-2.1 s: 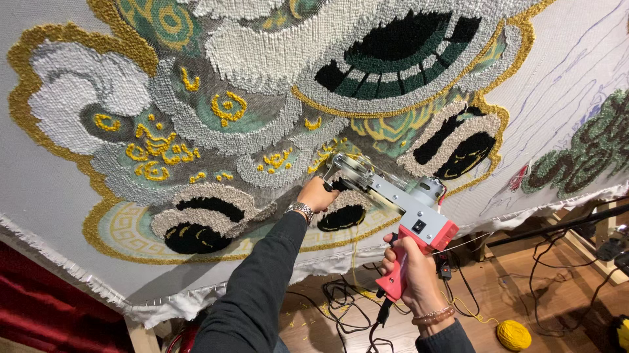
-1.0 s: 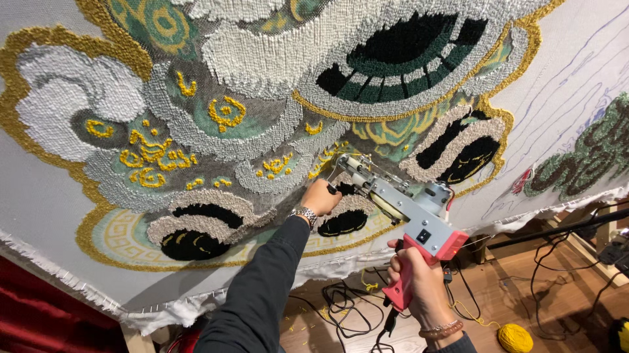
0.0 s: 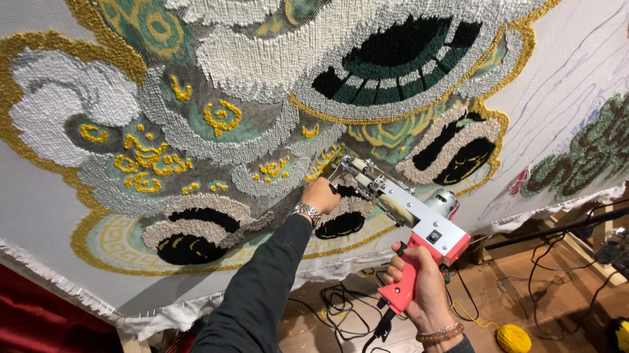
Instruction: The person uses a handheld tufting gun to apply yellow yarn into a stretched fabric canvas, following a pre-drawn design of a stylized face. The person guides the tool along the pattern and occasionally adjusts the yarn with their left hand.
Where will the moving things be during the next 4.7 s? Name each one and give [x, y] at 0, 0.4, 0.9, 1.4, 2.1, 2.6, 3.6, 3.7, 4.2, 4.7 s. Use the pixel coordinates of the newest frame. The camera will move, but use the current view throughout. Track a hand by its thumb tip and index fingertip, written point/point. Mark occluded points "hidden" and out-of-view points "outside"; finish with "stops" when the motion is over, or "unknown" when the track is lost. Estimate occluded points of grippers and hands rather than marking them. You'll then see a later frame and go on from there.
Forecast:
pink and silver tufting gun: [414, 213] [419, 213] [461, 218] [472, 223] [484, 227] [479, 226] [458, 222] [457, 222] [448, 221] [451, 216]
left hand: [337, 196]/[330, 201] [346, 197]/[337, 200] [393, 210]/[394, 208] [382, 214]/[374, 206] [332, 174]/[329, 177] [342, 190]/[339, 193] [340, 181]/[340, 160] [341, 184]/[339, 162] [383, 219]/[369, 201] [382, 215]/[381, 219]
right hand: [407, 250]/[398, 248] [415, 253]/[402, 248] [478, 262]/[454, 256] [483, 272]/[457, 261] [494, 281]/[468, 264] [492, 281]/[465, 265] [473, 275]/[449, 262] [472, 274]/[449, 262] [466, 270]/[441, 262] [466, 266]/[441, 256]

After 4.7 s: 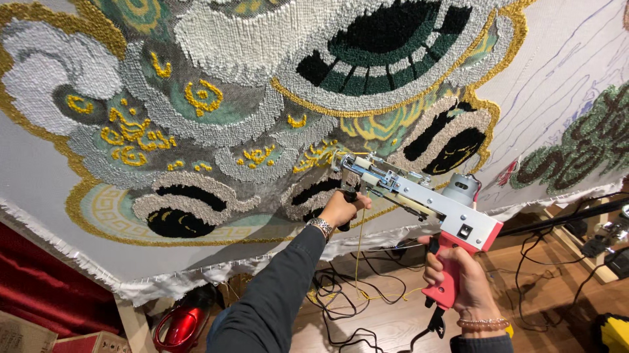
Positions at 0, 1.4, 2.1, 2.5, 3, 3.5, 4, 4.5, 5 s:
pink and silver tufting gun: [435, 204] [396, 191] [400, 193] [404, 194] [444, 196] [457, 202] [445, 198] [430, 189] [394, 189]
left hand: [369, 201]/[368, 205] [331, 178]/[322, 182] [330, 176]/[320, 176] [334, 178]/[322, 179] [373, 193]/[374, 186] [382, 201]/[386, 200] [367, 201]/[373, 203] [366, 189]/[363, 194] [346, 173]/[344, 178]
right hand: [444, 253]/[422, 242] [381, 226]/[374, 225] [389, 229]/[381, 226] [394, 230]/[384, 228] [455, 240]/[430, 235] [472, 249]/[448, 242] [456, 242]/[434, 234] [439, 233]/[418, 224] [395, 228]/[392, 223]

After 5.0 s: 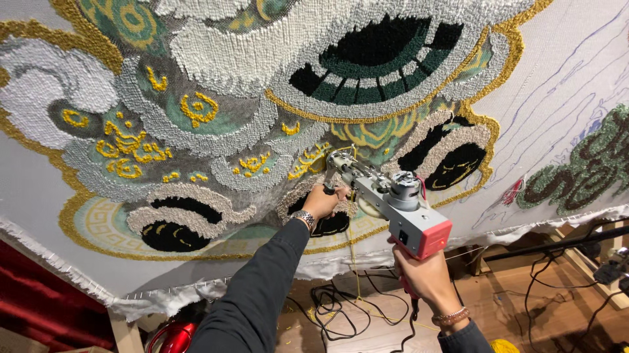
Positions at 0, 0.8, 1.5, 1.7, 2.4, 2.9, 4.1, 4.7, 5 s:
pink and silver tufting gun: [395, 208] [380, 210] [399, 207] [402, 208] [461, 200] [452, 205] [399, 198] [406, 202] [408, 204]
left hand: [347, 190]/[345, 195] [344, 188]/[344, 191] [341, 183]/[331, 189] [344, 187]/[338, 193] [388, 198]/[388, 202] [382, 211]/[380, 214] [357, 188]/[355, 189] stops
right hand: [394, 249]/[391, 243] [403, 254]/[410, 247] [392, 249]/[388, 243] [393, 251]/[386, 245] [479, 249]/[455, 241] [471, 255]/[447, 245] [404, 241]/[398, 232] [404, 244]/[398, 240] [407, 246]/[400, 241]

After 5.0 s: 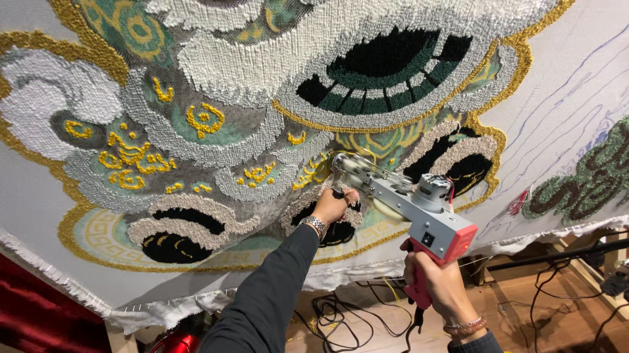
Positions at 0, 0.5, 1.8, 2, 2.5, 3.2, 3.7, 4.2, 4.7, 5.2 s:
pink and silver tufting gun: [413, 210] [453, 207] [450, 219] [445, 216] [410, 217] [393, 220] [394, 219] [396, 216] [398, 211] [402, 210]
left hand: [357, 192]/[356, 195] [386, 204]/[384, 199] [384, 220]/[381, 224] [380, 218]/[377, 222] [360, 200]/[349, 210] [347, 201]/[342, 204] [343, 201]/[339, 205] stops
right hand: [413, 252]/[406, 248] [472, 254]/[448, 246] [464, 267]/[444, 257] [457, 264]/[439, 255] [415, 259]/[414, 248] [420, 265]/[424, 254] [427, 261]/[427, 232] [428, 255]/[430, 229] [428, 252]/[433, 240] [417, 259]/[418, 239]

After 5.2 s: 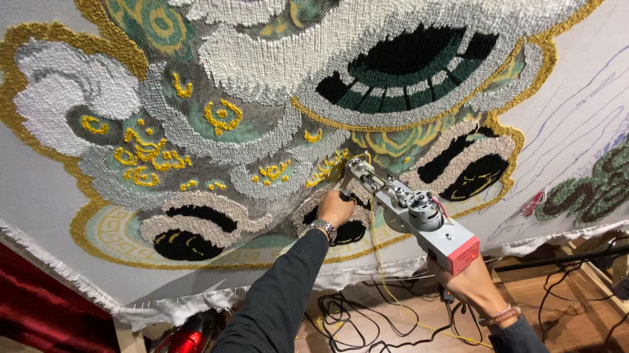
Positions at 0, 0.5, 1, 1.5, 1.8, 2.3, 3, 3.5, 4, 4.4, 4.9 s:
pink and silver tufting gun: [414, 214] [442, 213] [473, 220] [484, 225] [479, 229] [469, 231] [454, 221] [419, 219] [421, 217] [428, 216] [427, 217]
left hand: [352, 202]/[347, 205] [382, 203]/[379, 196] [398, 207]/[391, 199] [411, 216]/[408, 215] [401, 218]/[402, 219] [389, 231]/[395, 233] [386, 225]/[381, 227] [376, 204]/[372, 208] [373, 201]/[370, 203] [374, 197]/[370, 199] [372, 196]/[368, 196]
right hand: [429, 262]/[430, 242] [460, 260]/[448, 251] [492, 265]/[476, 251] [498, 277]/[482, 275] [493, 281]/[468, 270] [482, 280]/[459, 268] [467, 268]/[447, 257] [432, 261]/[438, 233] [432, 261]/[434, 246] [431, 258]/[426, 255] [426, 257]/[422, 258]

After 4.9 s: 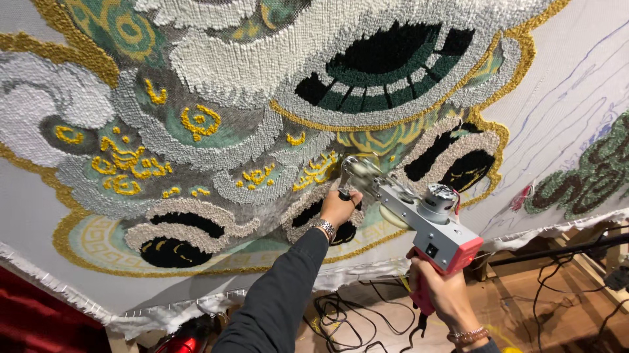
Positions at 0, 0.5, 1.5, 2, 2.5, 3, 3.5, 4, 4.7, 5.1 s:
pink and silver tufting gun: [417, 217] [442, 221] [478, 232] [390, 222] [343, 253] [339, 255] [349, 260] [347, 269] [348, 271] [346, 280]
left hand: [362, 196]/[358, 196] [381, 208]/[377, 202] [398, 216]/[398, 214] [328, 241]/[331, 239] [291, 272]/[288, 267] [288, 278]/[282, 269] [298, 283]/[298, 283] [295, 286]/[289, 276] [295, 291]/[292, 285] [295, 294]/[295, 288]
right hand: [415, 259]/[412, 260] [449, 269]/[432, 258] [493, 290]/[467, 273] [484, 193]/[440, 196] [343, 179]/[347, 175] [346, 174]/[350, 172] [366, 197]/[376, 197] [341, 184]/[345, 182] [348, 190]/[358, 191] [344, 187]/[348, 187]

